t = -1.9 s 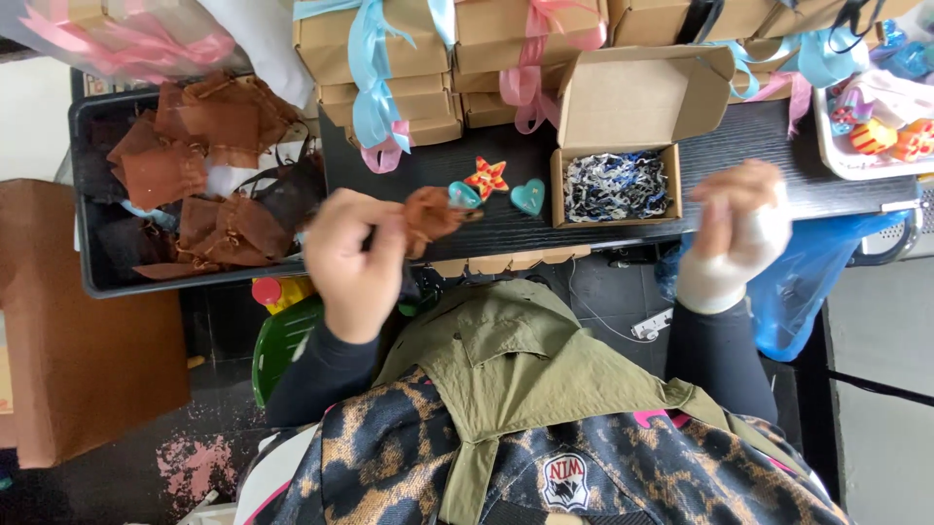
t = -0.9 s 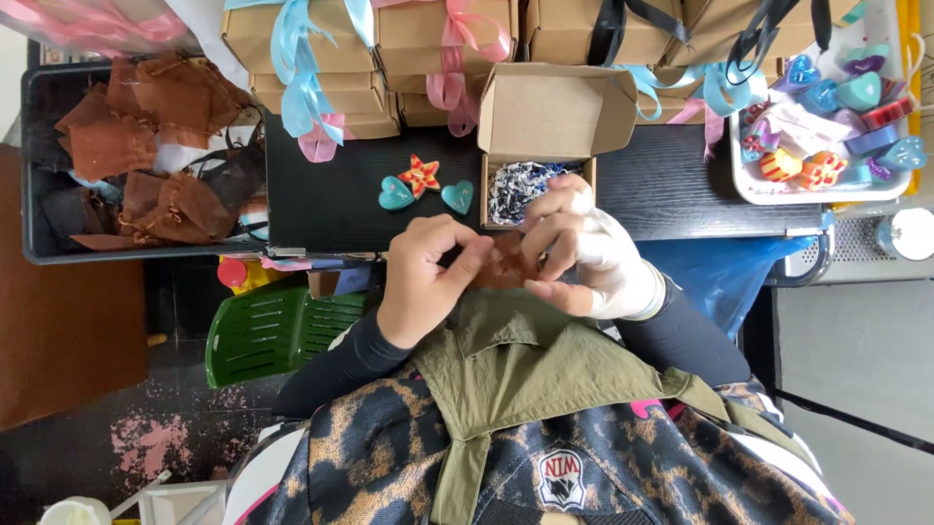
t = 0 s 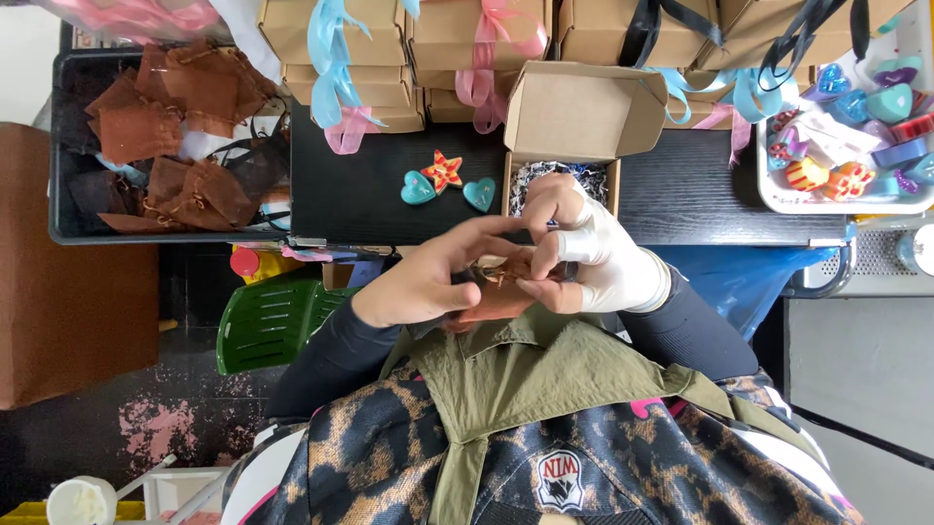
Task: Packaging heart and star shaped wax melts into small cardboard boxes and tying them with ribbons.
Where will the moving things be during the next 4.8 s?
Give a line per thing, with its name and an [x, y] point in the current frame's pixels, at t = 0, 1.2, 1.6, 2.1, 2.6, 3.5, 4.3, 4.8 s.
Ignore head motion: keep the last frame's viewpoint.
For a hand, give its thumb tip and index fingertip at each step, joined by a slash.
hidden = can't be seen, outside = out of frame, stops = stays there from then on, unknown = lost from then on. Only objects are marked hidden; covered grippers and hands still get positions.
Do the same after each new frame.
brown organza pouch: [496, 293] [425, 239] [448, 245] [488, 239] [507, 255] [546, 291] [535, 285] [546, 286]
teal heart wax melt: [479, 194] hidden [531, 204] [528, 241] [514, 253] [536, 301] [528, 296] [538, 290]
left hand: [474, 292]/[523, 226] [434, 251]/[415, 223] [457, 250]/[438, 223] [475, 241]/[477, 214] [525, 274]/[513, 239] [534, 279]/[548, 275] [518, 239]/[538, 256] [510, 218]/[532, 238]
right hand: [528, 284]/[556, 275] [478, 207]/[461, 158] [520, 229]/[528, 174] [517, 279]/[532, 217] [513, 298]/[501, 222] [564, 306]/[580, 289] [558, 304]/[564, 278] [615, 306]/[619, 303]

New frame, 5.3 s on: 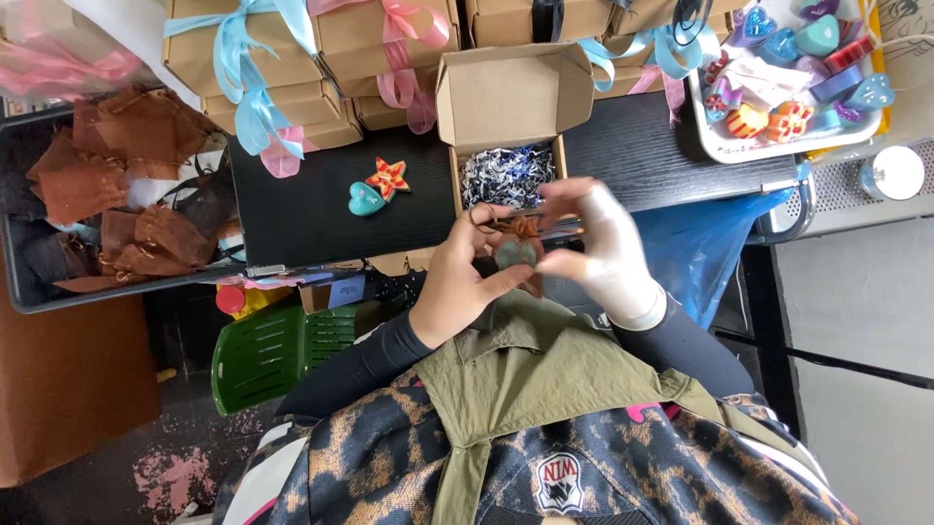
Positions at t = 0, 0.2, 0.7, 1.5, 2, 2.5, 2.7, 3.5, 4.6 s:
brown organza pouch: [515, 246] [532, 244] [540, 181] stops
teal heart wax melt: [514, 255] [527, 249] [533, 194] stops
teal heart wax melt: [365, 200] [365, 200] [365, 200] [365, 200] [358, 202] [490, 265] [518, 259] [524, 307] [552, 266]
brown organza pouch: hidden hidden hidden hidden hidden hidden hidden [492, 282] [514, 234]
black organza pouch: hidden hidden hidden hidden hidden hidden [462, 262] [472, 292] [453, 311]
left hand: [530, 272]/[510, 213] [529, 274]/[495, 203] [483, 227]/[483, 221] [454, 222]/[437, 201] [379, 213]/[346, 184] [501, 289]/[497, 229] [504, 289]/[460, 180] [433, 234]/[477, 161] [482, 241]/[483, 236]
right hand: [549, 241]/[562, 187] [528, 242]/[539, 234] [529, 184]/[540, 169] [536, 200]/[581, 141] [581, 193]/[618, 160] [523, 260]/[481, 208] [541, 268]/[501, 205] [527, 320]/[508, 284] [557, 287]/[542, 235]

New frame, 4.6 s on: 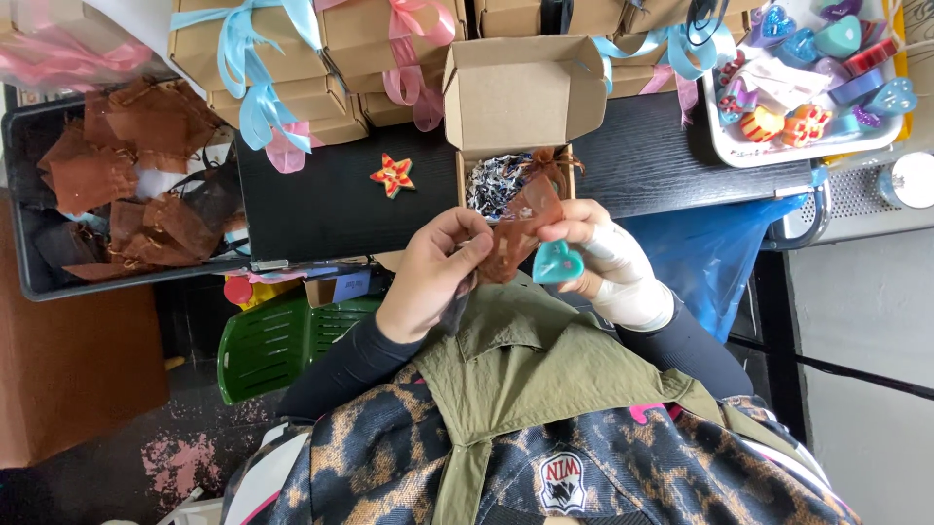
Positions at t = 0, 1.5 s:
teal heart wax melt: [556, 264] [560, 290]
brown organza pouch: [518, 230] [506, 257]
black organza pouch: [455, 308] [440, 283]
left hand: [485, 238]/[486, 233] [460, 222]/[476, 191]
right hand: [561, 285]/[546, 233] [554, 298]/[546, 275]

